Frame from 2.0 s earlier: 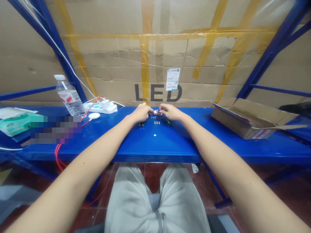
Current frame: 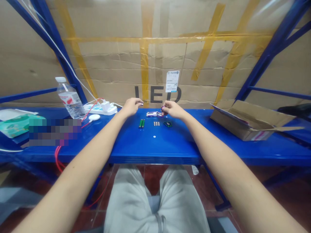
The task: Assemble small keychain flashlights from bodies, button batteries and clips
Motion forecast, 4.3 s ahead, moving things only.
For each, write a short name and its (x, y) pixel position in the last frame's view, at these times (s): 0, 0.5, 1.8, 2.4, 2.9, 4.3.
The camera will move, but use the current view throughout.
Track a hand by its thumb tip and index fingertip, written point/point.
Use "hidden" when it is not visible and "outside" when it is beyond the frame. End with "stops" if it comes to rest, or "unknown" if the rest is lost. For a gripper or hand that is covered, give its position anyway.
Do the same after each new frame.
purple flashlight body: (142, 105) (132, 122) (137, 123) hidden hidden hidden
purple carabiner clip: (163, 110) (163, 111) (162, 111) (159, 111) (158, 108) (157, 106)
left hand: (141, 104)/(144, 104) (136, 122)/(135, 121) (137, 121)/(138, 120) (157, 110)/(156, 109) (155, 107)/(153, 107) (156, 108)/(155, 107)
right hand: (161, 108)/(163, 109) (161, 110)/(163, 111) (160, 112)/(163, 112) (155, 109)/(158, 111) (158, 110)/(151, 107) (156, 108)/(153, 107)

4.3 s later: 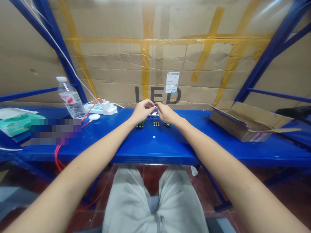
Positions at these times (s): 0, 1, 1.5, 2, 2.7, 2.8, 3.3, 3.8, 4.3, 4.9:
purple carabiner clip: (157, 107) (168, 116) (171, 120) stops
small flashlight end cap: (154, 105) (137, 117) (139, 119) (140, 119) hidden hidden hidden hidden hidden hidden
left hand: (156, 108)/(154, 107) (136, 117)/(137, 117) (137, 118)/(138, 120) (138, 119)/(139, 120) (140, 124)/(138, 123) (139, 124)/(138, 123) (136, 125)/(133, 123) (137, 125)/(138, 122) stops
right hand: (156, 108)/(153, 107) (169, 116)/(167, 115) (173, 119)/(172, 118) stops

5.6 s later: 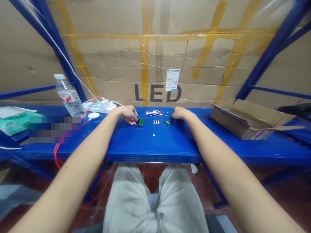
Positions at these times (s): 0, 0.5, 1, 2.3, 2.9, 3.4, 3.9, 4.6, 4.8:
left hand: (138, 123)/(138, 119) (131, 118)/(131, 117) (136, 118)/(135, 118) (139, 122)/(138, 121) (136, 117)/(136, 116) (152, 115)/(154, 115) (157, 112)/(158, 111) stops
right hand: (174, 118)/(173, 117) (176, 120)/(172, 119) (174, 123)/(173, 122) (172, 123)/(172, 122) (176, 120)/(173, 120) (171, 113)/(166, 112) (162, 112)/(159, 108) (159, 113)/(162, 114) (160, 112)/(163, 115)

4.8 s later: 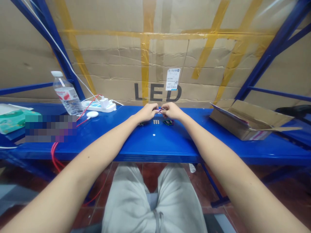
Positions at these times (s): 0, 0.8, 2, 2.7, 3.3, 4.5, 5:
purple flashlight body: (156, 111) (157, 110) (155, 112) (154, 114) (154, 115) (151, 105) (127, 119)
left hand: (159, 111)/(158, 112) (158, 108)/(159, 112) (153, 114)/(158, 115) (150, 116)/(158, 118) (150, 118)/(156, 120) (152, 107)/(153, 107) (132, 121)/(132, 119)
right hand: (161, 112)/(163, 114) (164, 109)/(160, 110) (168, 111)/(165, 112) (162, 112)/(159, 113) (161, 114)/(159, 114) (166, 110)/(163, 111) (167, 112)/(163, 113)

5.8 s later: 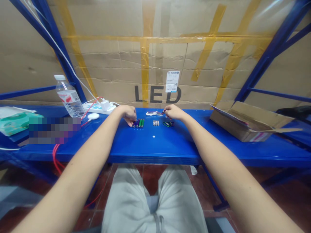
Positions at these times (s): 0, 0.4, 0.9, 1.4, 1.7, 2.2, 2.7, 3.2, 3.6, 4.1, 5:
purple carabiner clip: (164, 112) (164, 113) (160, 110) (160, 106) (160, 106) (160, 111) (164, 112) (172, 119) (173, 120) (173, 120) (176, 122)
small flashlight end cap: hidden hidden (158, 108) (157, 104) (157, 104) (158, 109) (134, 108) (135, 116) (136, 118) stops
left hand: (136, 123)/(136, 121) (136, 122)/(136, 120) (158, 113)/(158, 109) (157, 108)/(155, 107) (158, 106)/(155, 106) (156, 109)/(157, 109) (134, 109)/(135, 108) (134, 117)/(135, 117) (136, 118)/(137, 118) (135, 118)/(138, 118) (133, 111)/(135, 111)
right hand: (167, 115)/(163, 115) (166, 115)/(163, 115) (160, 111)/(161, 114) (157, 105)/(161, 102) (157, 104)/(161, 103) (155, 112)/(159, 111) (162, 111)/(164, 112) (171, 117)/(173, 116) (175, 117)/(175, 115) (174, 117)/(175, 115) (179, 122)/(178, 122)

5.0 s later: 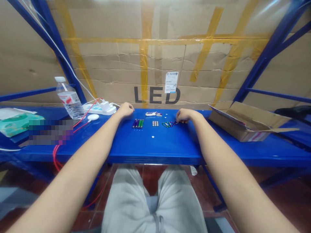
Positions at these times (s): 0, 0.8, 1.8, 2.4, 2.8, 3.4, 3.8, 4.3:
purple keychain flashlight with clip: (154, 115) (154, 115) (152, 115) (157, 111) (158, 112) (159, 111) (160, 114) (160, 114)
left hand: (133, 112)/(134, 112) (133, 113)/(134, 113) (149, 116)/(152, 116) (156, 112)/(157, 110) (157, 111)/(156, 113) (156, 111)/(156, 114) (152, 118)/(154, 121) (153, 117)/(156, 118)
right hand: (178, 122)/(177, 122) (177, 124)/(177, 124) (175, 115)/(175, 116) (158, 114)/(155, 112) (157, 111)/(160, 112) (160, 109)/(160, 111) (164, 114)/(164, 115) (165, 116)/(165, 116)

